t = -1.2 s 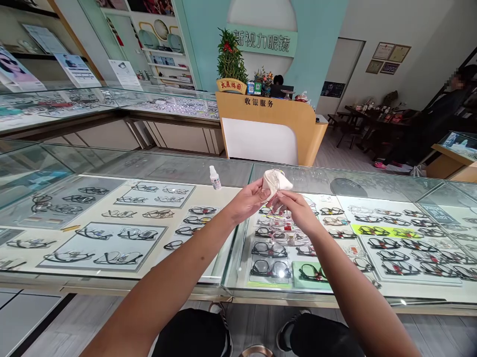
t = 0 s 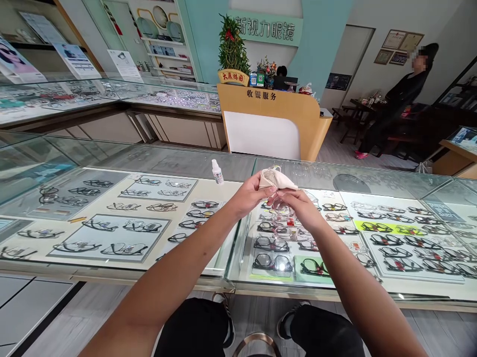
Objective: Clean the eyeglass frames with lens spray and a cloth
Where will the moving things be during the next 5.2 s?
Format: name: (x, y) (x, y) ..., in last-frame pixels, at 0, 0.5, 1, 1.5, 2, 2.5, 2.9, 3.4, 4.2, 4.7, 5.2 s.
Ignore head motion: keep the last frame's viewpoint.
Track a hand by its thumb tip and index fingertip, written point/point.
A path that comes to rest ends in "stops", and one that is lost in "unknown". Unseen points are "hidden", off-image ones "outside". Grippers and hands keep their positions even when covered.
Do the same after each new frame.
cream cleaning cloth: (276, 179) (277, 182) (273, 184) (274, 183) (272, 178) (280, 199) (281, 204) (282, 201) (281, 196) (277, 198) (276, 195)
clear pink eyeglasses: (276, 192) (276, 194) (275, 193) (274, 191) (281, 186) (287, 177) stops
left hand: (280, 189)/(281, 177) (270, 175)/(272, 183) (270, 173)/(268, 188) (277, 181)/(273, 185) (263, 168)/(266, 171) (282, 187)/(277, 200) (285, 190)/(283, 198) (290, 203)/(286, 197) (290, 197)/(287, 193) (279, 184)/(282, 191) (286, 190)/(284, 188)
right hand: (277, 193)/(270, 203) (277, 192)/(269, 200) (272, 195)/(265, 202) (274, 194)/(266, 200) (286, 188)/(276, 193) (291, 183)/(279, 180) (284, 187)/(273, 189) (287, 184)/(276, 183) (288, 182)/(277, 180) (283, 185)/(273, 188) (285, 184)/(274, 186)

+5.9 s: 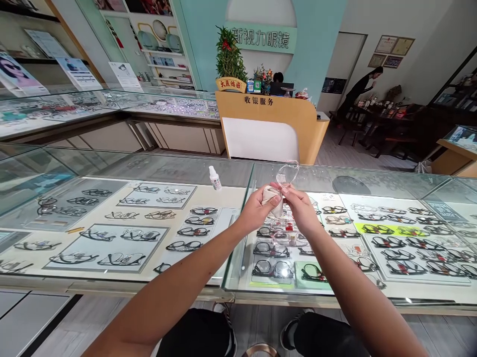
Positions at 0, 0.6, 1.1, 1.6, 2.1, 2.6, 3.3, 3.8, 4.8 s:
cream cleaning cloth: (273, 199) (271, 200) (270, 197) (249, 180) (251, 187) (231, 210) stops
clear pink eyeglasses: (281, 183) (279, 184) (290, 181) (299, 173) (299, 175) (283, 191) (277, 177) (322, 101) hidden
left hand: (283, 196)/(282, 190) (275, 187)/(278, 196) (267, 184)/(270, 190) (252, 180)/(251, 180) (254, 189)/(251, 194) (279, 202)/(277, 175) (268, 186)/(259, 168) (275, 137)/(245, 52) unknown
right hand: (282, 188)/(272, 194) (280, 190)/(274, 197) (295, 183)/(286, 183) (305, 178)/(297, 177) (302, 178)/(290, 179) (289, 191)/(286, 197) (288, 187)/(300, 165) (358, 154)/(445, 58) unknown

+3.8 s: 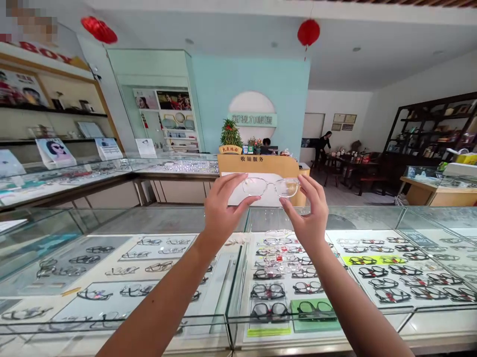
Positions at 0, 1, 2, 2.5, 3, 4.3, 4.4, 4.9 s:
clear pink eyeglasses: (270, 185) (318, 110) (302, 149) (293, 153) (296, 163) (269, 222) stops
left hand: (258, 196)/(249, 176) (286, 166)/(210, 57) (277, 176)/(243, 128) (280, 173)/(247, 142) (285, 183)/(261, 149) (267, 232)/(256, 216) (267, 232)/(257, 216) (264, 231)/(257, 222)
right hand: (285, 199)/(297, 175) (352, 168)/(464, 59) (323, 178)/(375, 123) (315, 177)/(334, 142) (309, 181)/(327, 151) (282, 218)/(279, 216) stops

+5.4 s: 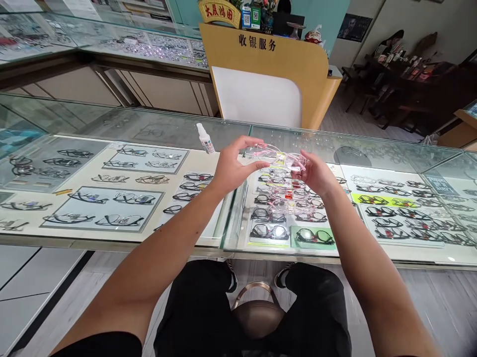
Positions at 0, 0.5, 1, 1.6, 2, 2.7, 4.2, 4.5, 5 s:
clear pink eyeglasses: (282, 158) (284, 159) (280, 173) (279, 161) (271, 157) (272, 135) (292, 163) stops
shallow white drawer: hidden hidden hidden hidden hidden hidden (214, 267) (192, 270) (174, 288)
glass display case door: hidden hidden hidden hidden hidden hidden (93, 248) (93, 248) (80, 264)
left hand: (272, 164)/(263, 144) (271, 164)/(264, 144) (277, 180)/(275, 160) (277, 173)/(272, 148) (280, 165)/(276, 168) (272, 140)/(269, 143) (158, 273)/(158, 274) (188, 246)/(193, 244) (181, 260)/(184, 251)
right hand: (300, 148)/(299, 160) (301, 157)/(313, 167) (289, 175)/(292, 184) (286, 169)/(288, 176) (275, 167)/(276, 164) (310, 149)/(318, 166) (348, 154)/(348, 157) (352, 162)/(349, 163) (345, 160)/(344, 163)

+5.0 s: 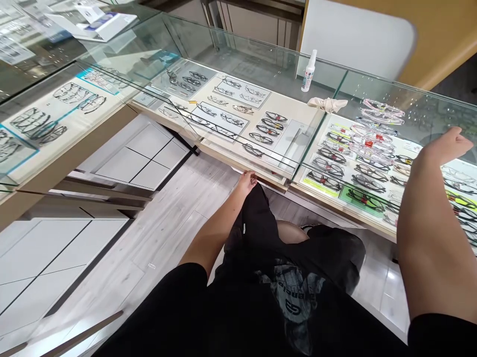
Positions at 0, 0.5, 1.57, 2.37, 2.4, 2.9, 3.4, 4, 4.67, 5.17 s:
clear pink eyeglasses: (381, 117) (381, 117) (378, 110) (257, 169) (258, 169) (288, 135) (286, 142) (286, 142) (299, 132) (301, 127)
shallow white drawer: (255, 178) (239, 176) (232, 182) stops
glass display case door: (212, 141) (205, 152) (198, 172) stops
left hand: (261, 165)/(261, 162) (214, 167)/(213, 154) (212, 185)/(214, 164) (228, 112)/(214, 102) (230, 112)/(214, 101) (221, 110)/(216, 102) (217, 108)/(214, 98) (279, 161)/(280, 160) (291, 137)/(291, 140) unknown
right hand: (455, 126)/(452, 128) (447, 132)/(448, 137) (385, 91)/(391, 99) (263, 172)/(260, 171) (264, 171)/(260, 170) (281, 146)/(282, 146) (261, 161)/(265, 161) (385, 176)/(402, 170) (388, 177)/(395, 173) (387, 176)/(394, 173)

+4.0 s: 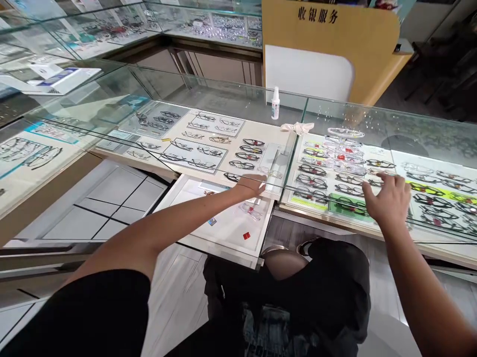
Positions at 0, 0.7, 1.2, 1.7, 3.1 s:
clear pink eyeglasses: (267, 169) (277, 156) (278, 151) (279, 147) hidden
left hand: (264, 186)/(265, 184) (272, 159)/(272, 162) unknown
right hand: (365, 183)/(377, 175) (367, 184)/(372, 179) (366, 183)/(371, 179) (367, 183)/(372, 178) (382, 166)/(399, 161)

